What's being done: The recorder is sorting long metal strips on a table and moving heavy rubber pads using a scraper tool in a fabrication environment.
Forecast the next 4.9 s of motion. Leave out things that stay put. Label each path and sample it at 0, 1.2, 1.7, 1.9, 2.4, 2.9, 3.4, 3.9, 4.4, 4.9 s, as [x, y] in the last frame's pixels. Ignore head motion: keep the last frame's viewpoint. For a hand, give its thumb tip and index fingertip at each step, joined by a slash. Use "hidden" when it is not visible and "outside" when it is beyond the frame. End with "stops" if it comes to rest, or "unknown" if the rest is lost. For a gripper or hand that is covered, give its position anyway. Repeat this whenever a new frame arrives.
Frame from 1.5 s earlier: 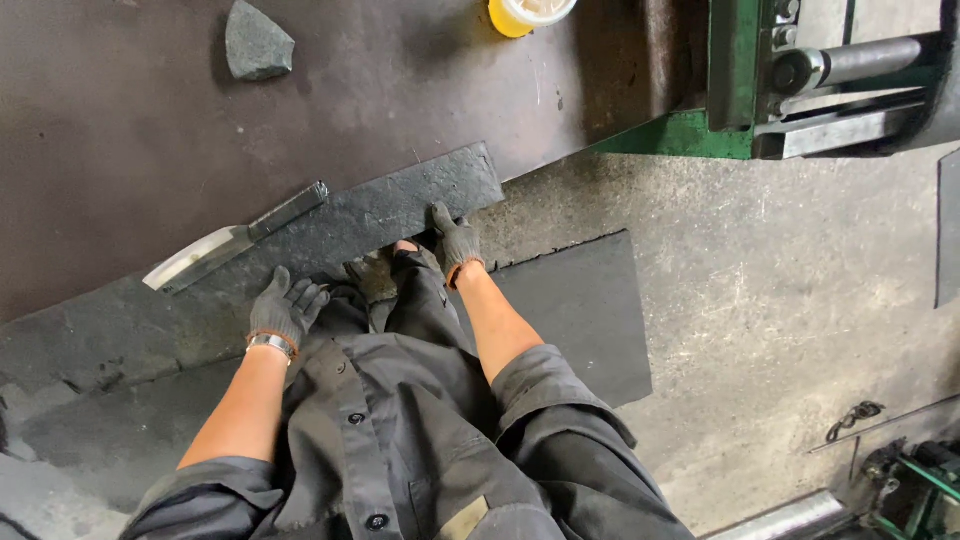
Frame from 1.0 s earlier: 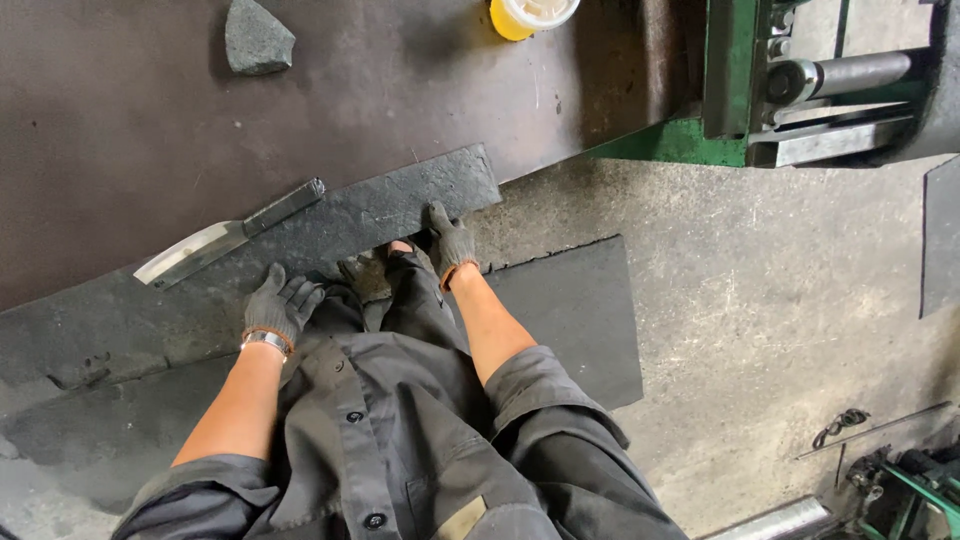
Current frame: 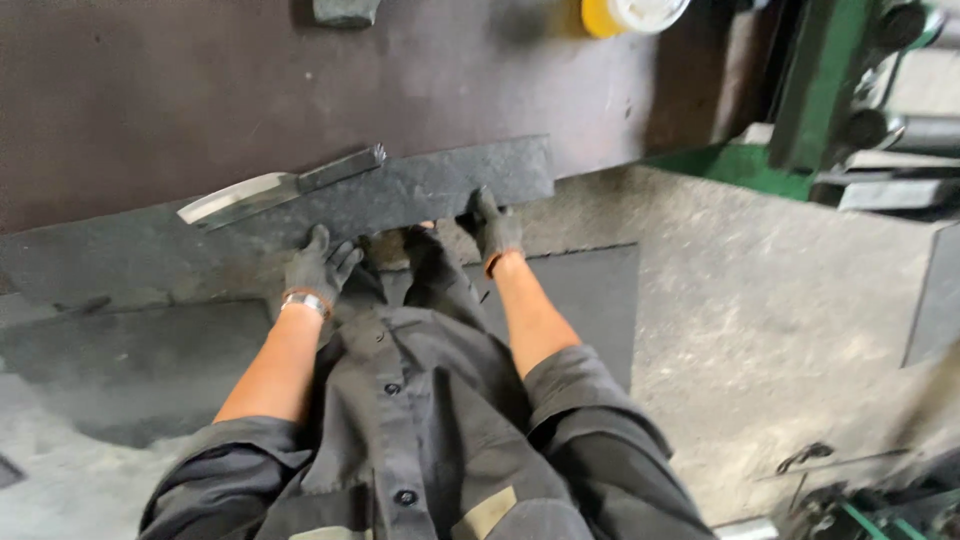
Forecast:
long knife with dark handle: [282, 187] [282, 187] [282, 187] [301, 187] [220, 176] [42, 271] [54, 277] [38, 287] stops
left hand: [320, 229]/[326, 230] [322, 222]/[330, 228] [234, 244]/[235, 242] [211, 254]/[197, 253] [76, 280]/[108, 273] [40, 300]/[85, 297] [54, 296]/[75, 282] [79, 277]/[107, 269] [27, 301]/[47, 289] [45, 293]/[72, 280]
right hand: [472, 203]/[470, 201] [489, 189]/[485, 196] [376, 212]/[375, 196] [318, 205]/[299, 177] [212, 230]/[223, 209] outside/[8, 306] [16, 321]/[29, 306] outside/[8, 315] outside/[2, 314] outside/[3, 314]

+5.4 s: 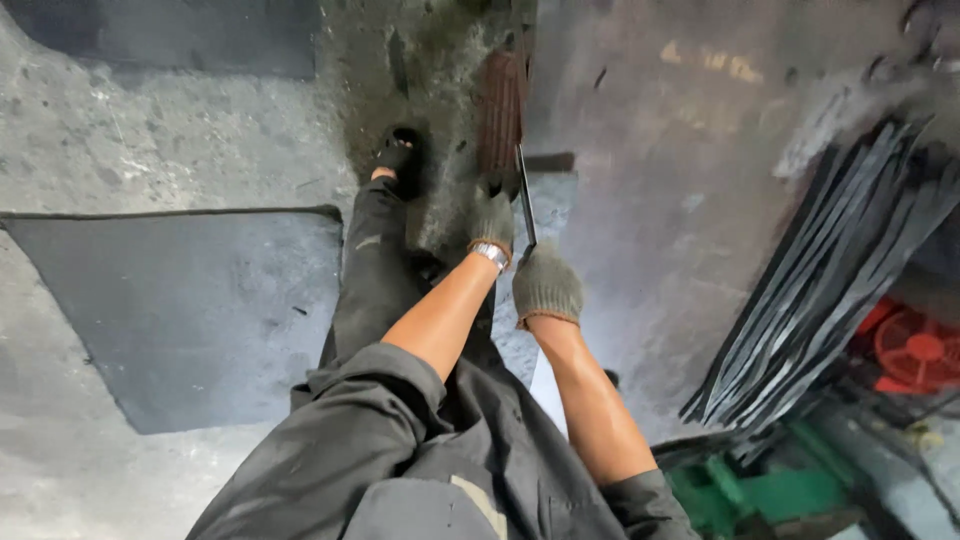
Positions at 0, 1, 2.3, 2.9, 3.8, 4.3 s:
long knife with dark handle: [528, 213] [525, 252] [520, 319] [514, 274] [512, 375] [500, 321]
narrow black rubber strip: hidden [490, 199] [461, 231] [488, 257] [450, 277] [487, 302]
left hand: [507, 181]/[505, 174] [484, 186]/[485, 183] [467, 224]/[479, 224] [504, 289]/[500, 279] [464, 289]/[468, 277] [490, 324]/[490, 317]
right hand: [529, 253]/[538, 257] [517, 286]/[523, 293] [514, 346]/[520, 346] [507, 331]/[514, 329] [507, 387]/[512, 387] [504, 376]/[508, 374]

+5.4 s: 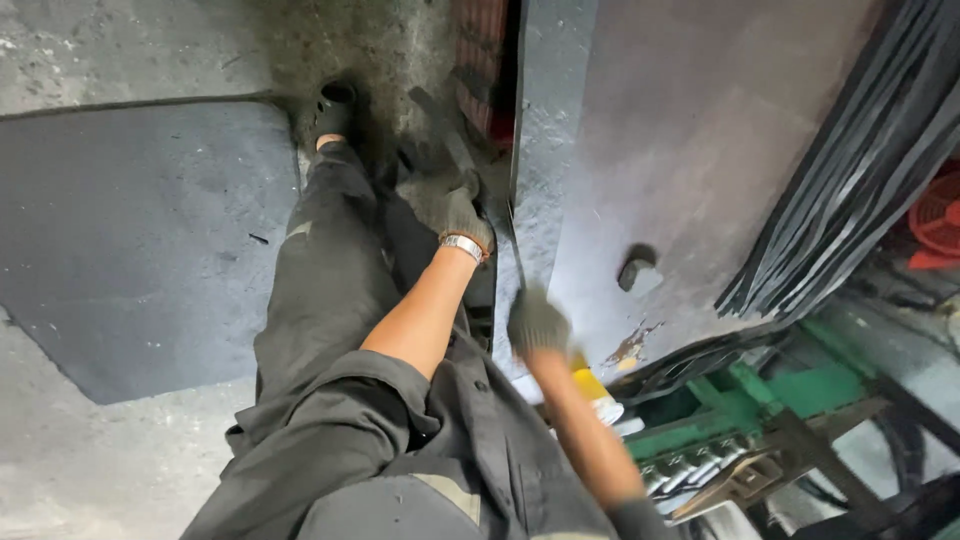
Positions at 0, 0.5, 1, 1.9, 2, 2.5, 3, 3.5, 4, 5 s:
long knife with dark handle: [518, 258] [511, 309] [508, 306] [510, 334] [510, 346] [500, 341] [503, 369] [499, 368] stops
narrow black rubber strip: [459, 156] [437, 194] [438, 207] [469, 267] [460, 264] [451, 269] [472, 301] [471, 302] [459, 314] [475, 339]
left hand: [468, 180]/[478, 192] [435, 207]/[438, 202] [426, 193]/[435, 189] [475, 274]/[470, 265] [469, 273]/[466, 265] [457, 282]/[455, 270] [485, 324]/[479, 316] [478, 321]/[476, 311] [462, 319]/[463, 310] [486, 354]/[481, 348]
right hand: [522, 285]/[525, 289] [517, 338]/[526, 344] [513, 335]/[519, 339] [505, 363]/[513, 358] [514, 370]/[524, 373] [506, 369]/[513, 373] [507, 396]/[516, 400] [502, 396]/[509, 399] stops

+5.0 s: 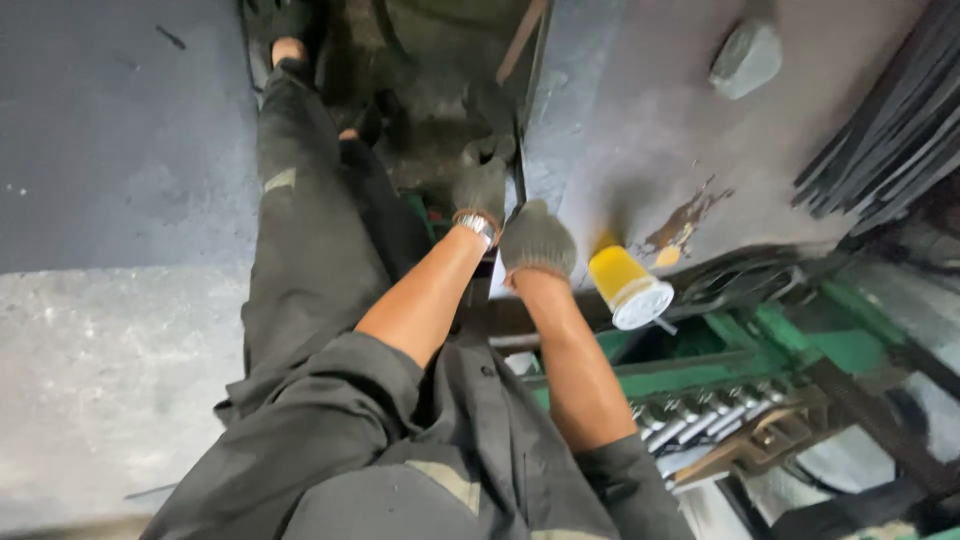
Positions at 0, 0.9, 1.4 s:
long knife with dark handle: [519, 177] [515, 230] [512, 228]
narrow black rubber strip: [492, 120] [476, 125] [466, 141]
left hand: [508, 143]/[498, 146] [482, 154]/[482, 146] [473, 172]/[474, 160]
right hand: [516, 217]/[530, 222] [515, 270]/[527, 278] [514, 277]/[520, 285]

